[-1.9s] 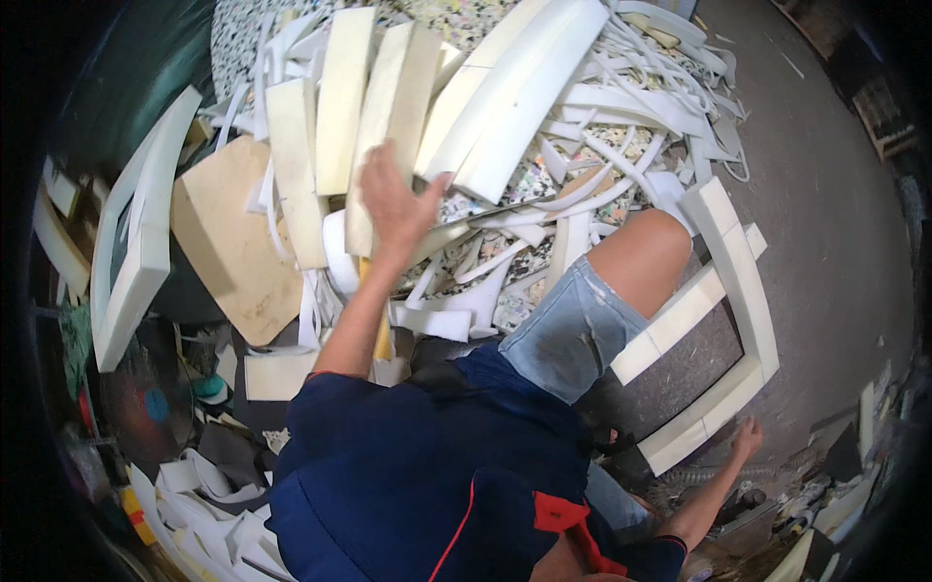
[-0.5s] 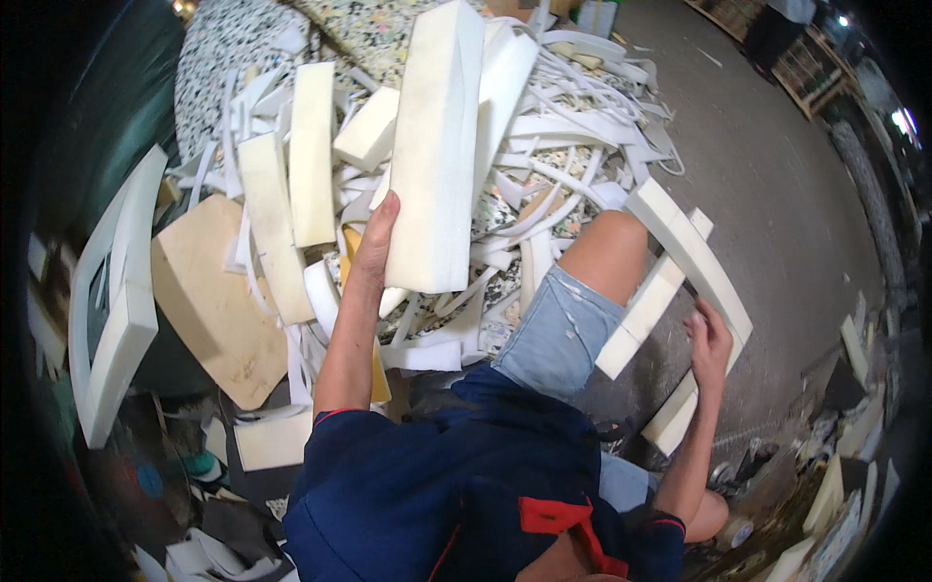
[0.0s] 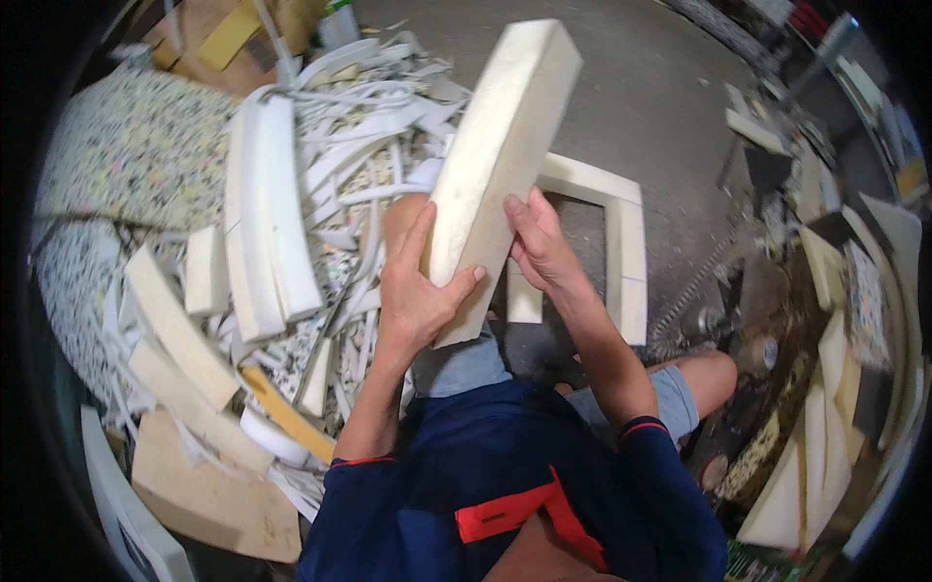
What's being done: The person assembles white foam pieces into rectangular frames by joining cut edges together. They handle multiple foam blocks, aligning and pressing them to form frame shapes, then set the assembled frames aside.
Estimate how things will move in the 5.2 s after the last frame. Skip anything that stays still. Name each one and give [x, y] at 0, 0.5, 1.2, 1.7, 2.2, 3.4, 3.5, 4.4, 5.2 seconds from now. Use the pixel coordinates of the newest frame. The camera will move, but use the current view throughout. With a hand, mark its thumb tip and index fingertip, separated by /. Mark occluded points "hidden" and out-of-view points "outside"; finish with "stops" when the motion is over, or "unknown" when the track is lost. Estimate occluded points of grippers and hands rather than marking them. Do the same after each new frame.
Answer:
long cream foam block: [495, 175] [559, 206] [572, 212] [621, 219] [634, 230] [731, 195] [731, 194] [729, 186] [725, 180]
metal glue spray gun: [711, 323] [711, 323] [711, 323] [711, 323] [716, 319] [792, 266] [793, 264] [795, 270] [789, 282]
left hand: [469, 270]/[423, 208] [534, 288]/[501, 232] [568, 172]/[558, 154] [623, 239]/[608, 189] [621, 256]/[619, 204] [717, 207]/[735, 170] [716, 207]/[735, 170] [717, 200]/[730, 161] [710, 192]/[726, 153]
right hand: [508, 197]/[495, 175] [566, 226]/[559, 207] [571, 273]/[618, 229] [746, 368]/[757, 371] [699, 330]/[713, 335] [787, 271]/[765, 283] [788, 269]/[766, 282] [797, 268]/[772, 283] [793, 278]/[766, 296]

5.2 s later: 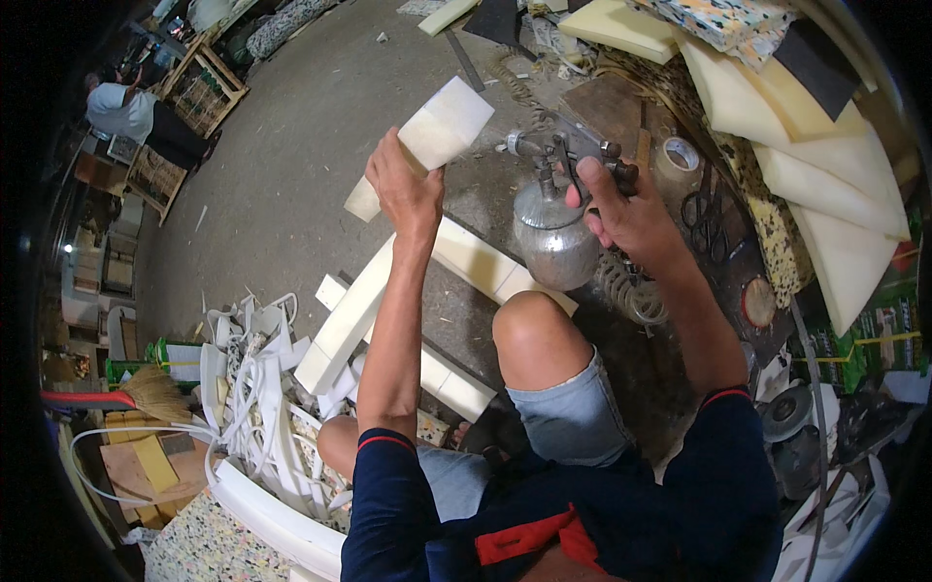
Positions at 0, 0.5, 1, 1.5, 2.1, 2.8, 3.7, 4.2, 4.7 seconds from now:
long cream foam block: [428, 143] [430, 152] [431, 157] [431, 160] [323, 212] [281, 445] [295, 444] [278, 434] [256, 438]
L-shaped glued foam frame section: [384, 262] [384, 262] [384, 262] [384, 262] [384, 262] [384, 262] [384, 262] [381, 285] [341, 222]
metal glue spray gun: [558, 215] [576, 210] [571, 213] [563, 224] [610, 218] [597, 190] hidden hidden hidden
left hand: [436, 168]/[392, 131] [436, 182]/[391, 146] [439, 185]/[394, 147] [440, 190]/[401, 150] [328, 241]/[288, 225] [200, 484]/[196, 462] [245, 476]/[252, 449] [257, 453]/[262, 431] [255, 444]/[214, 412]
right hand: [577, 158]/[583, 204] [592, 159]/[591, 191] [589, 162]/[592, 198] [583, 166]/[589, 211] [634, 196]/[629, 196] [614, 182]/[624, 168] [345, 316]/[328, 284] [350, 336]/[344, 308] [296, 295]/[228, 248]

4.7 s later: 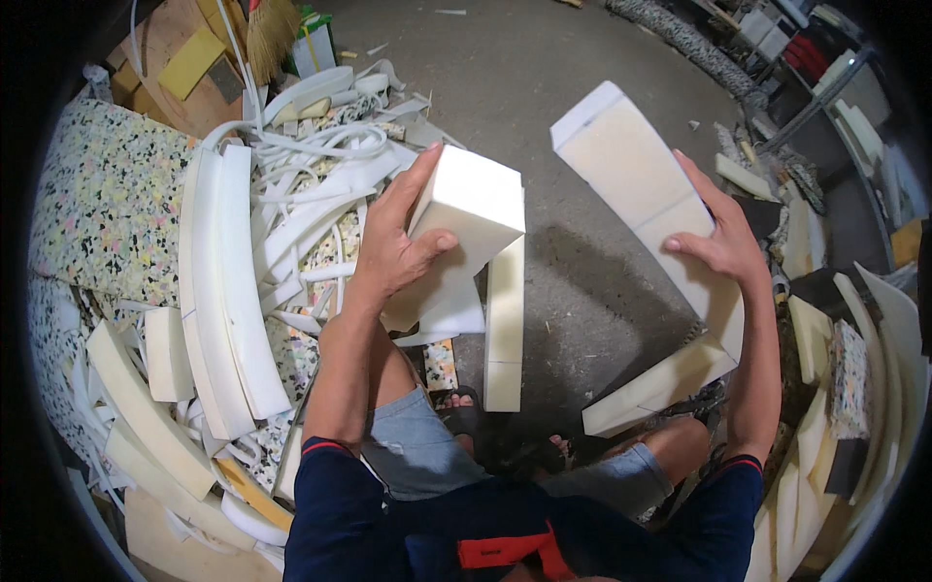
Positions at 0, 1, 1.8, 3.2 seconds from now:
long cream foam block: [454, 233] [609, 381] [582, 374] [545, 319]
L-shaped glued foam frame section: [681, 240] [734, 347] [731, 344] [718, 318]
left hand: [467, 243]/[430, 142] [680, 418]/[755, 183] [667, 418]/[741, 195] [653, 267]/[658, 136]
right hand: [664, 245]/[676, 151] [747, 406]/[836, 310] [739, 410]/[831, 314] [742, 355]/[793, 248]

